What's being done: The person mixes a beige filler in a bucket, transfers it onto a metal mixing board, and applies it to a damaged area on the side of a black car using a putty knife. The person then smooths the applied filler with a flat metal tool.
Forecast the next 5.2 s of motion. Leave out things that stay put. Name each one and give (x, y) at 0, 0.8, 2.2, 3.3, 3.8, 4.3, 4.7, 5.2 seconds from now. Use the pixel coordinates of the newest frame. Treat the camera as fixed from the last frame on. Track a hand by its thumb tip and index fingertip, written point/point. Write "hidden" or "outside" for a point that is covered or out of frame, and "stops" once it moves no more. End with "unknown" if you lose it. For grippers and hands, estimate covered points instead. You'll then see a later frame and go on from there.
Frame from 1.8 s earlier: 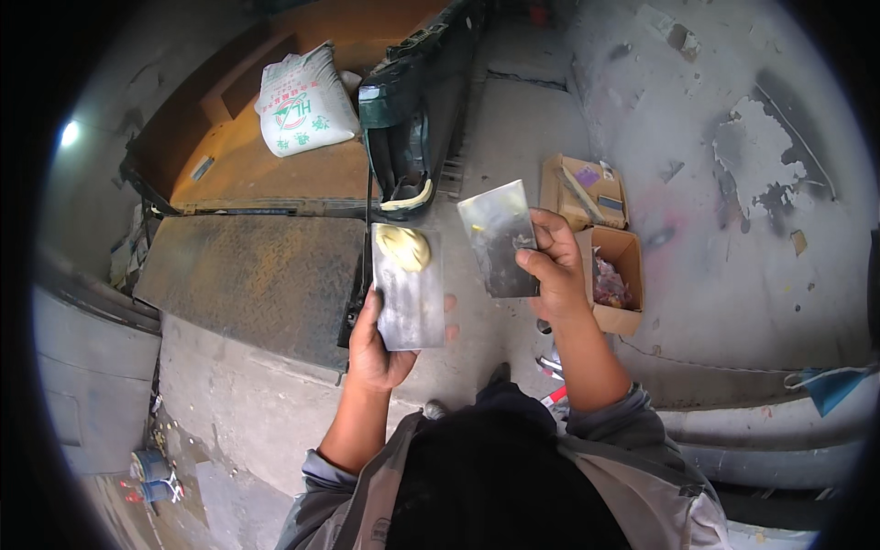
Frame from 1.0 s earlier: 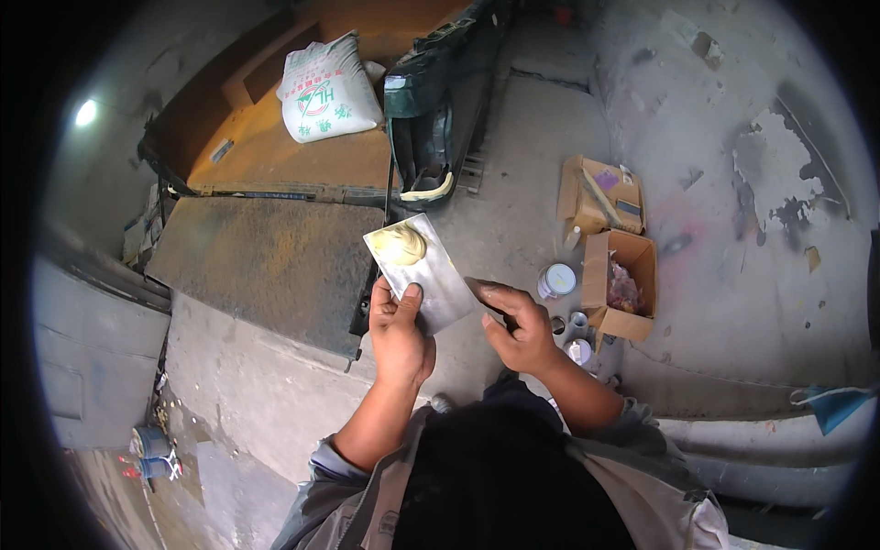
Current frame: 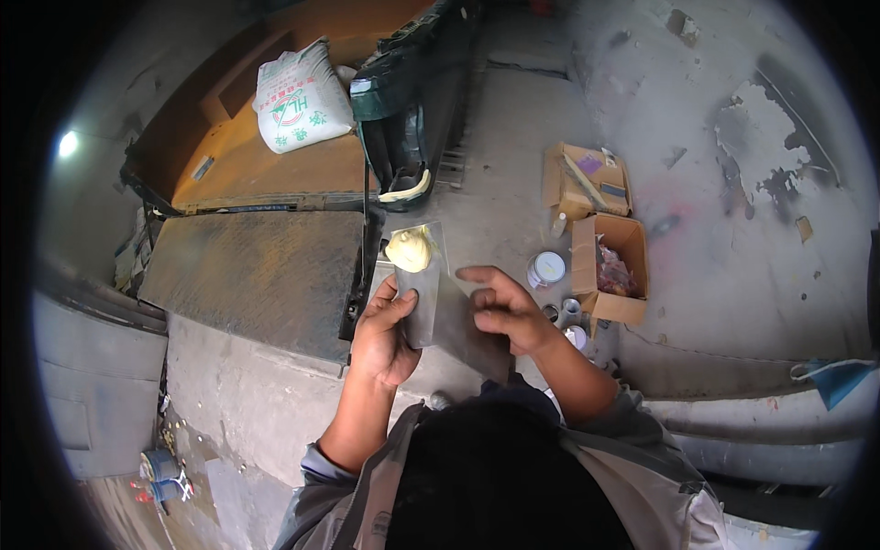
metal mixing board: (417, 285) (430, 280) (412, 290) (477, 257) (539, 202) (538, 153) (546, 127) (546, 82)
flat metal putty scraper: (473, 329) (467, 290) (463, 282) (566, 203) (599, 164) (582, 165) (577, 108) (563, 109)
left hand: (410, 293)/(414, 271) (411, 294)/(420, 254) (370, 283)/(413, 264) (449, 251)/(481, 243) (508, 189)/(536, 186) (524, 151)/(538, 150) (514, 104)/(552, 117) (535, 79)/(543, 81)
right hand: (482, 313)/(469, 264) (478, 278)/(475, 233) (487, 309)/(451, 279) (581, 230)/(574, 178) (605, 193)/(591, 155) (598, 179)/(583, 151) (590, 126)/(579, 100) (571, 106)/(571, 94)

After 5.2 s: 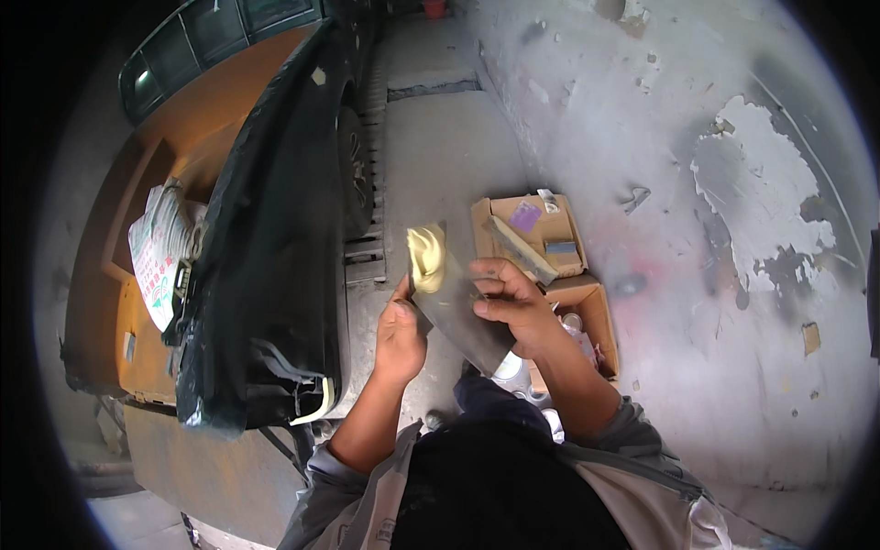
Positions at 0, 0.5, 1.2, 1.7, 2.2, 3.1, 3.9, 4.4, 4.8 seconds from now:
metal mixing board: (425, 275) (449, 206) (411, 116) (422, 93) (435, 54) (411, 41) (421, 35) (428, 17) (426, 17)
flat metal putty scraper: (465, 313) (490, 157) (439, 93) (449, 70) (455, 65) (424, 37) (436, 17) (445, 28) outside
left hand: (401, 298)/(421, 262) (405, 189)/(455, 187) (395, 117)/(407, 114) (392, 84)/(426, 84) (425, 55)/(432, 57) (399, 39)/(413, 41) (403, 31)/(423, 30) (420, 15)/(425, 19) (417, 13)/(426, 19)
right hand: (477, 307)/(474, 264) (515, 175)/(496, 139) (452, 109)/(436, 89) (458, 79)/(441, 62) (459, 62)/(456, 55) (438, 40)/(430, 28) (446, 23)/(434, 14) (450, 26)/(447, 24) outside

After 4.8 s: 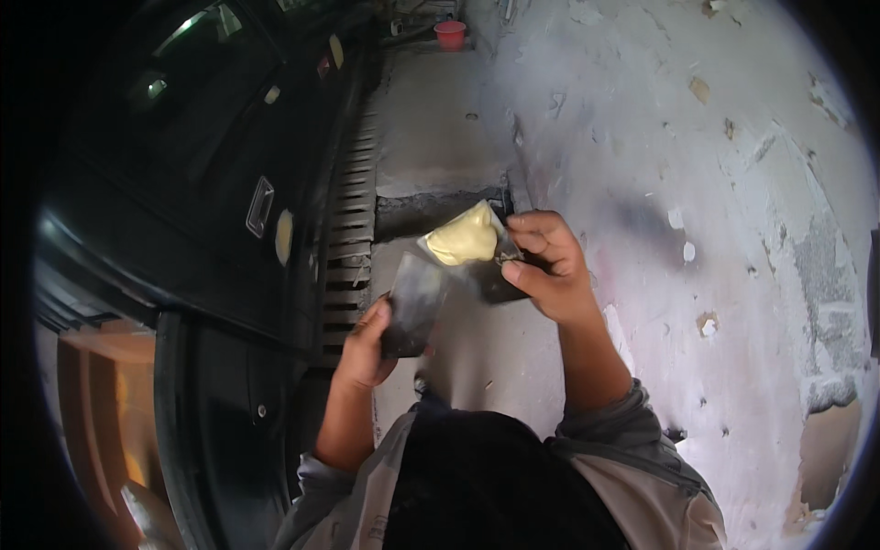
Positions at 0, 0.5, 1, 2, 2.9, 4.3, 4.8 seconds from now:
metal mixing board: (415, 305) (390, 185) (394, 114) (408, 61) (406, 43) (398, 44) (376, 43)
flat metal putty scraper: (481, 253) (446, 147) (433, 98) (426, 64) (425, 24) (439, 47) (417, 40)
left hand: (382, 307)/(415, 294) (357, 183)/(396, 176) (382, 114)/(392, 111) (400, 65)/(401, 64) (392, 39)/(400, 43) (383, 43)/(394, 44) (361, 44)/(372, 43)
right hand: (502, 273)/(499, 228) (451, 171)/(433, 142) (449, 108)/(430, 89) (431, 57)/(426, 51) (435, 30)/(424, 19) (443, 42)/(426, 39) (420, 38)/(410, 34)

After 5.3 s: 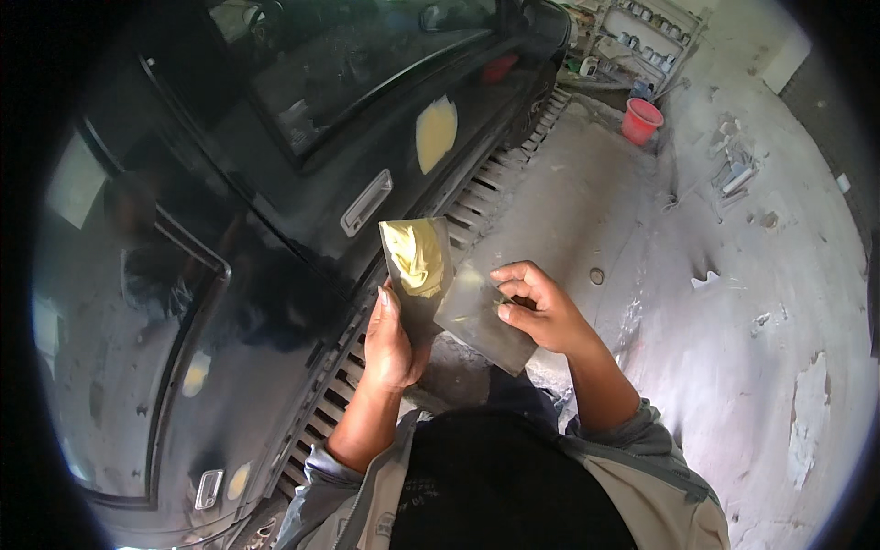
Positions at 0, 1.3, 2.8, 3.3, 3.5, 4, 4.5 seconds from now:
metal mixing board: (418, 276) (458, 231) (445, 278) (444, 278) (441, 283) stops
flat metal putty scraper: (487, 319) (500, 186) (427, 130) (426, 128) (429, 155) (437, 176) (431, 181)
left hand: (376, 288)/(415, 260) (436, 234)/(456, 220) (426, 281)/(441, 272) (425, 282)/(438, 273) (422, 286)/(438, 277) (424, 288)/(440, 282) (423, 291)/(437, 286)
right hand: (498, 308)/(493, 273) (505, 205)/(496, 184) (428, 155)/(416, 140) (428, 154)/(416, 139) (430, 177)/(418, 163) (440, 194)/(430, 181) (431, 198)/(422, 187)

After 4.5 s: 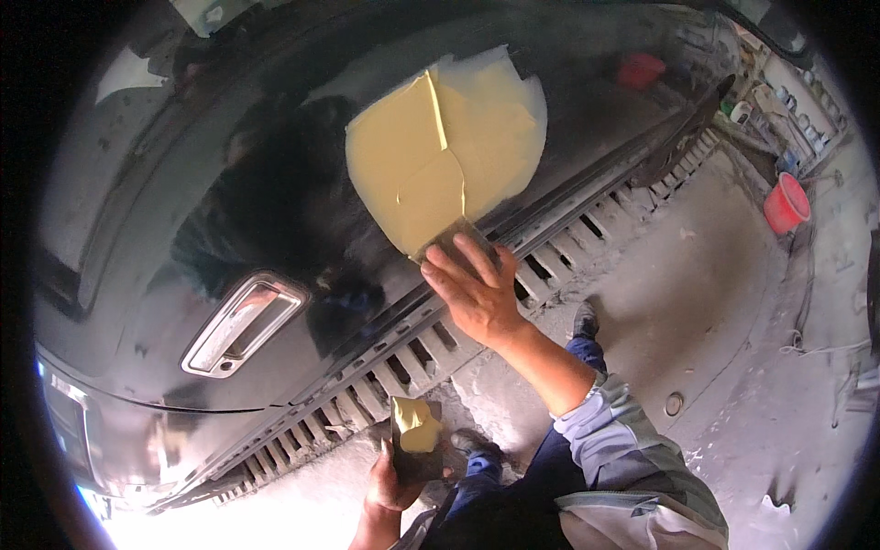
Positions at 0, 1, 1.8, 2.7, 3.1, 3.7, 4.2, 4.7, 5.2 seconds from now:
metal mixing board: (417, 439) (402, 387) (399, 366) (426, 410) (430, 409) (425, 416) (419, 417) (411, 412) (431, 394)
flat metal putty scraper: (455, 252) (507, 278) (516, 166) (455, 125) (474, 109) (511, 181) (495, 220) (489, 217) (491, 364)
left hand: (379, 440)/(419, 421) (359, 393)/(406, 363) (364, 392)/(395, 353) (389, 416)/(426, 394) (396, 414)/(430, 392) (389, 418)/(423, 397) (389, 419)/(422, 400) (372, 414)/(408, 393) (382, 379)/(436, 368)
right hand: (449, 282)/(427, 266) (499, 317)/(492, 290) (510, 229)/(499, 181) (442, 201)/(423, 145) (472, 183)/(452, 130) (503, 231)/(493, 192) (481, 254)/(473, 227) (473, 248)/(466, 222) (510, 390)/(494, 356)

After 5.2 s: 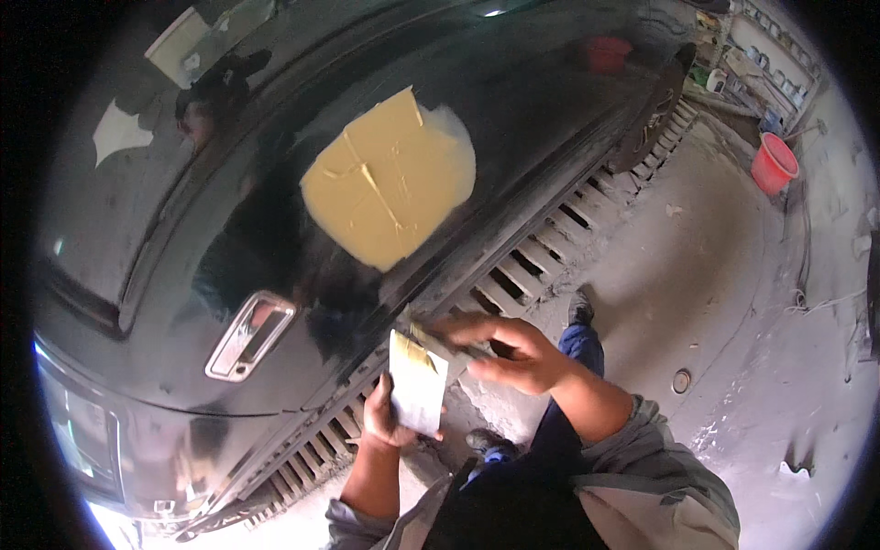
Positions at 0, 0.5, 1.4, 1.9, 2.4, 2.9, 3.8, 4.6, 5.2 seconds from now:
metal mixing board: (417, 384) (411, 355) (378, 379) (402, 372) (402, 409) (395, 353) (420, 384) stops
flat metal putty scraper: (450, 346) (539, 314) (484, 396) (450, 379) (423, 401) (419, 348) (440, 117) (467, 181) (465, 123)
left hand: (374, 374)/(419, 361) (364, 371)/(410, 333) (386, 429)/(381, 360) (393, 425)/(408, 371) (347, 397)/(413, 382) (347, 364)/(391, 329) (382, 387)/(423, 366) (386, 384)/(426, 368) (391, 390)/(428, 372)
right hand: (469, 369)/(451, 340) (547, 340)/(540, 304) (503, 402)/(504, 358) (473, 385)/(467, 316) (471, 425)/(411, 408) (438, 393)/(408, 367) (444, 170)/(421, 131) (463, 221)/(453, 188) (463, 175)/(451, 130)

